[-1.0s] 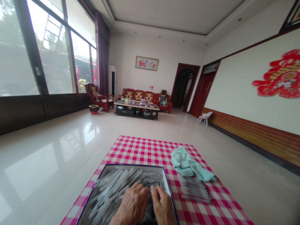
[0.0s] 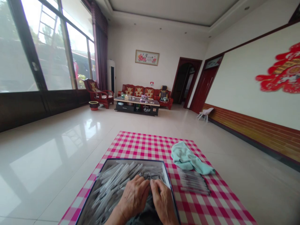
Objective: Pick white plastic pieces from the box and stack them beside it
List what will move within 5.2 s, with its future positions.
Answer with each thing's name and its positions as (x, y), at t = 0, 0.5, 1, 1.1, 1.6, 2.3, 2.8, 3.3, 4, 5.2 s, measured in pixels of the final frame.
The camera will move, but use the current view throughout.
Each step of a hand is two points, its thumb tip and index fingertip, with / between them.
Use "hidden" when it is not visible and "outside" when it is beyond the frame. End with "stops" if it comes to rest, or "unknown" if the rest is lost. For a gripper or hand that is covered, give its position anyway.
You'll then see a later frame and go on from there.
translucent white pen barrel: (150, 182) (153, 180) (141, 169) (140, 166) (136, 165) (137, 167) (138, 165) (137, 167) (139, 166) (141, 168)
left hand: (149, 187)/(149, 192) (149, 186)/(152, 183) (143, 176)/(144, 168) (144, 175)/(146, 170) (133, 170)/(136, 168) (134, 171)/(135, 168) (134, 170)/(136, 166) (134, 172)/(136, 169) (136, 172)/(138, 169) (137, 174)/(139, 169)
right hand: (152, 180)/(152, 192) (155, 178)/(154, 189) (149, 181)/(146, 191) (145, 184)/(142, 191) (144, 196)/(140, 196) (145, 197)/(140, 187) (149, 190)/(144, 179) (156, 223)/(146, 181) (153, 206)/(144, 174) (156, 224)/(152, 224)

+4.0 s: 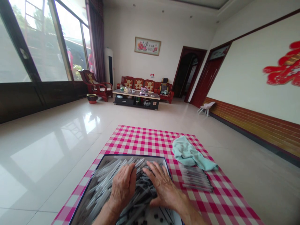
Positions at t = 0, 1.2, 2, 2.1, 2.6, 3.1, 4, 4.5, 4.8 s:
translucent white pen barrel: (139, 164) (140, 166) (141, 165) (142, 166) (145, 172) (147, 166) (146, 174) stops
clear pen cap: hidden hidden hidden (149, 201) (147, 178) (156, 170) (153, 172) stops
left hand: (135, 170)/(137, 167) (136, 173)/(139, 167) (137, 172)/(139, 168) (139, 172)/(140, 169) (144, 176)/(145, 178) (145, 170)/(149, 168) (143, 176)/(146, 178) (143, 176)/(142, 183) (144, 177)/(143, 183)
right hand: (153, 203)/(144, 170) (157, 223)/(153, 222) (159, 217)/(156, 213) (155, 205)/(152, 207) (142, 179)/(142, 181) (161, 168)/(157, 169) (155, 171)/(153, 169) (154, 170)/(152, 176) (154, 170)/(152, 176)

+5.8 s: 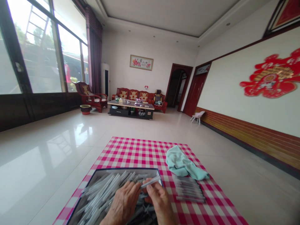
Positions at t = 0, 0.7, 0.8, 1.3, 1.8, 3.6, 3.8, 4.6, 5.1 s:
translucent white pen barrel: (150, 183) (187, 201) (186, 201) (186, 198) hidden hidden hidden hidden hidden
translucent white pen barrel: hidden hidden hidden hidden hidden hidden (123, 202) (127, 188) (131, 189)
left hand: (139, 190)/(144, 188) (133, 188)/(139, 181) (133, 188)/(139, 181) (131, 187)/(137, 181) (129, 191)/(135, 188) unknown
right hand: (148, 184)/(145, 182) (195, 207)/(185, 201) (194, 207)/(184, 198) (189, 199)/(182, 197) (173, 194)/(168, 193) (145, 199)/(140, 202) (153, 187)/(148, 189) (147, 182)/(145, 185) (153, 163)/(153, 163)

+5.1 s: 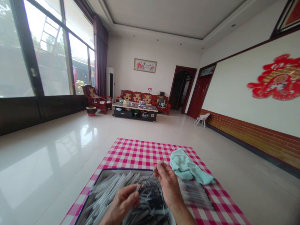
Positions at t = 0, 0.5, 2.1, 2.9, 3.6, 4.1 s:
translucent white pen barrel: (137, 189) (138, 192) (136, 189) (139, 191) (141, 193) (144, 199)
small black pen tip: hidden hidden hidden (145, 187) (144, 191) (147, 198)
left hand: (140, 192)/(141, 202) (141, 194)/(142, 203) (140, 190)/(140, 199) (141, 192)/(146, 189) (142, 198)/(147, 195) (143, 204)/(146, 207)
right hand: (158, 165)/(158, 165) (155, 169)/(153, 170) outside (148, 187)/(145, 183) (147, 191)/(141, 189) (149, 201)/(147, 199)

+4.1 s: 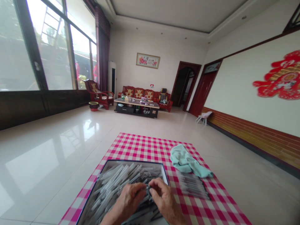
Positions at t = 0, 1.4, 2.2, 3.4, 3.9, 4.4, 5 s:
translucent white pen barrel: (146, 187) (149, 197) (148, 196) (149, 195) (149, 195) (146, 194) (146, 191)
left hand: (145, 191)/(148, 193) (146, 198)/(148, 200) (147, 199)/(148, 199) (146, 200)/(147, 202) (146, 199)/(147, 199) (141, 194)/(144, 193) (142, 194)/(144, 192)
right hand: (151, 188)/(149, 187) (151, 194)/(152, 199) (152, 194)/(152, 201) (151, 190)/(153, 207) (151, 188)/(152, 207) (153, 196)/(148, 195) (155, 193)/(147, 193)

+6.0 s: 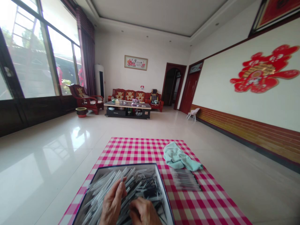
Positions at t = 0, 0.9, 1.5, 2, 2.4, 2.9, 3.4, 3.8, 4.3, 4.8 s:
translucent white pen barrel: (121, 181) (125, 183) (129, 182) (136, 187) (140, 191) (139, 195) (138, 199) (139, 200) (139, 198) (140, 198)
clear pen cap: hidden hidden hidden (145, 186) (144, 190) (143, 192) (142, 196) (142, 198) (142, 195) (142, 195)
left hand: (124, 183)/(127, 179) (126, 188)/(127, 182) (130, 189)/(131, 183) (136, 194)/(140, 186) (139, 198)/(142, 193) (140, 198)/(140, 205) (138, 199)/(136, 210) (138, 202)/(136, 211) (136, 198)/(137, 207) (137, 200)/(137, 208)
right hand: (133, 215)/(128, 212) (158, 173)/(154, 172) (158, 171)/(154, 171) (146, 184)/(145, 183) (145, 187)/(143, 185) (144, 189)/(141, 188) (142, 193)/(140, 196) (142, 193)/(141, 198) (145, 190)/(140, 193) (144, 190)/(140, 197)

